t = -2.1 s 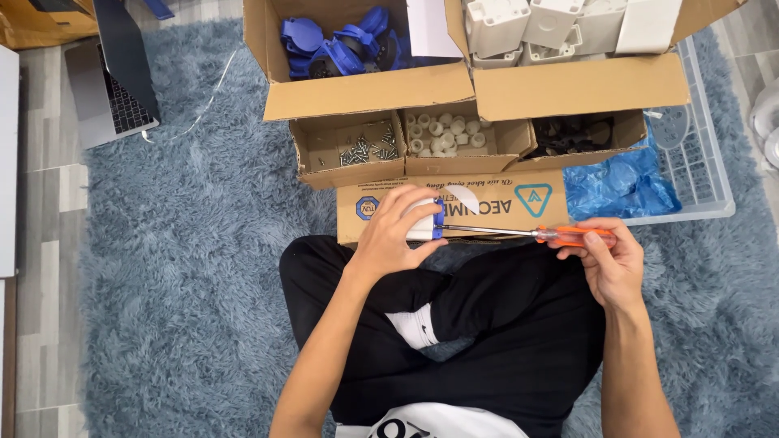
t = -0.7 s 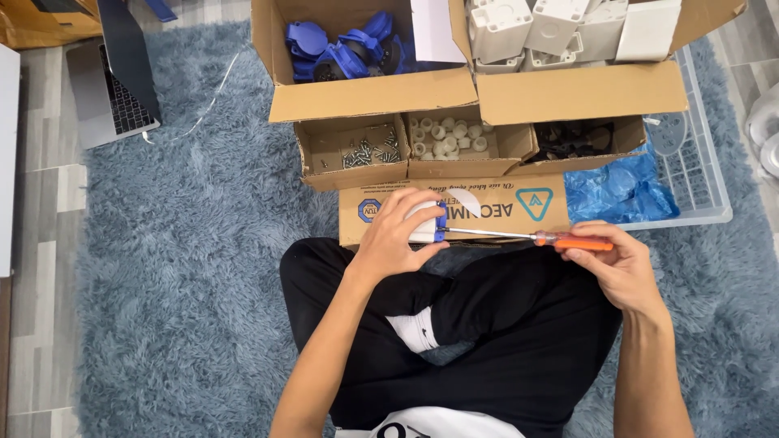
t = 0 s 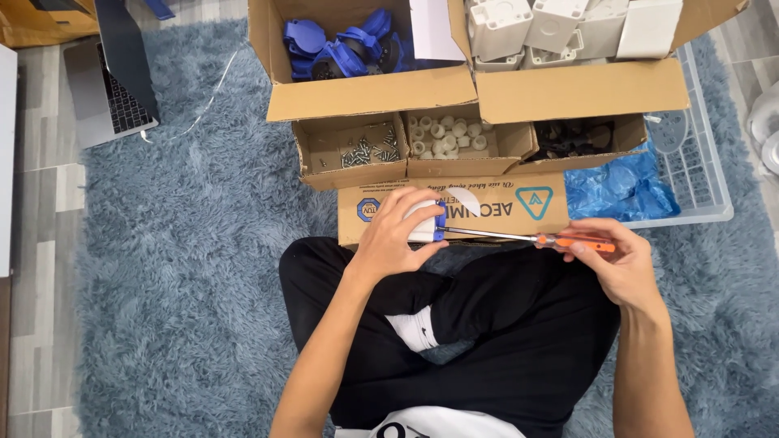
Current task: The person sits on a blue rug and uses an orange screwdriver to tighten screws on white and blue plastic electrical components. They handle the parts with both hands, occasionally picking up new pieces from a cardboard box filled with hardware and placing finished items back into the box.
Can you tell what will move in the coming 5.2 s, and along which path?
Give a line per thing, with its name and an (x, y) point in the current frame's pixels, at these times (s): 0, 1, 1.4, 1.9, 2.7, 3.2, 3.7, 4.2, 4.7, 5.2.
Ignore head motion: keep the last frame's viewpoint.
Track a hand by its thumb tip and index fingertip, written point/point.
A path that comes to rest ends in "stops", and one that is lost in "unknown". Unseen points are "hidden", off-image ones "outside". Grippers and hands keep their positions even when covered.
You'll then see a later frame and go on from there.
orange-handled screwdriver: (532, 238) (531, 238) (529, 238) (530, 242) (530, 242) (530, 242) (530, 239) (530, 240) (538, 237) (546, 230)
left hand: (448, 241)/(441, 212) (448, 239)/(448, 213) (448, 239)/(448, 213) (448, 239)/(448, 212) (448, 239)/(448, 213) (443, 236)/(448, 214) (435, 228)/(446, 212) (435, 227)/(448, 212) (443, 218)/(446, 217) (383, 159)/(367, 170)
right hand: (572, 247)/(573, 225) (568, 253)/(568, 224) (567, 248)/(570, 232) (567, 239)/(561, 233) (568, 247)/(567, 234) (575, 235)/(563, 237) (560, 259)/(566, 234) (563, 257)/(569, 241) (575, 259)/(582, 243) (589, 261)/(592, 238)

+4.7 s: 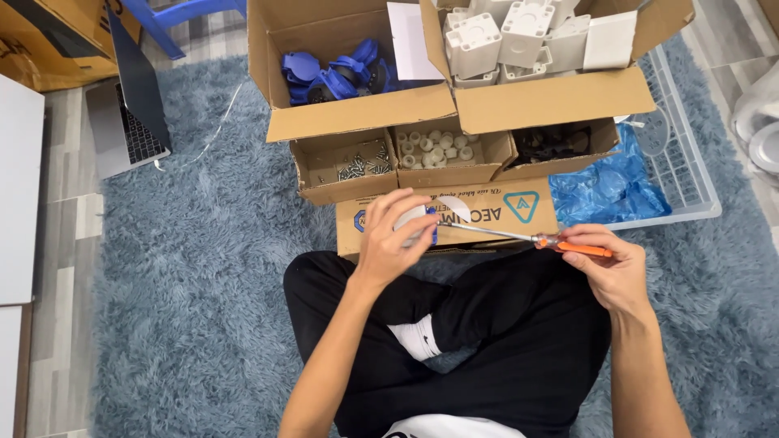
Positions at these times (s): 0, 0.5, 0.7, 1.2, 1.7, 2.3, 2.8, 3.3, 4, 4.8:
orange-handled screwdriver: (528, 238) (536, 232) (540, 229) (542, 237) (532, 242) (527, 239) (522, 240) (525, 234) (520, 219) (531, 225)
left hand: (435, 223)/(436, 222) (375, 171)/(360, 181) (413, 216)/(397, 209) (439, 243)/(427, 205) (434, 239)/(433, 224) (434, 240)/(439, 222) (436, 237)/(440, 225) (435, 236)/(441, 223) (434, 235)/(439, 223) (429, 232)/(439, 224)
right hand: (565, 258)/(570, 242) (578, 259)/(580, 237) (588, 251)/(582, 231) (595, 246)/(594, 235) (584, 252)/(583, 238) (576, 246)/(573, 235) (562, 245)/(559, 236) (568, 217)/(554, 226) (559, 223)/(559, 203) (569, 231)/(569, 214)

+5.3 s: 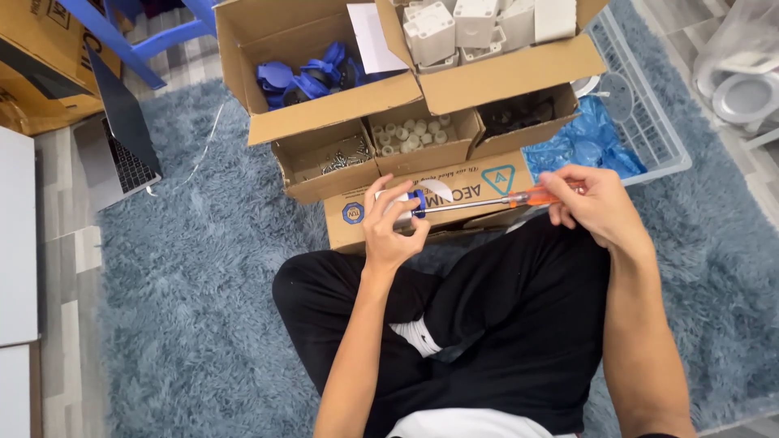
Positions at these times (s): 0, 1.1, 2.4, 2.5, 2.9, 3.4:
right hand: (543, 176)/(540, 196) (528, 208)/(536, 184) (532, 198)/(545, 162) (533, 198)/(542, 165) (531, 190)/(536, 169) (530, 190)/(530, 180)

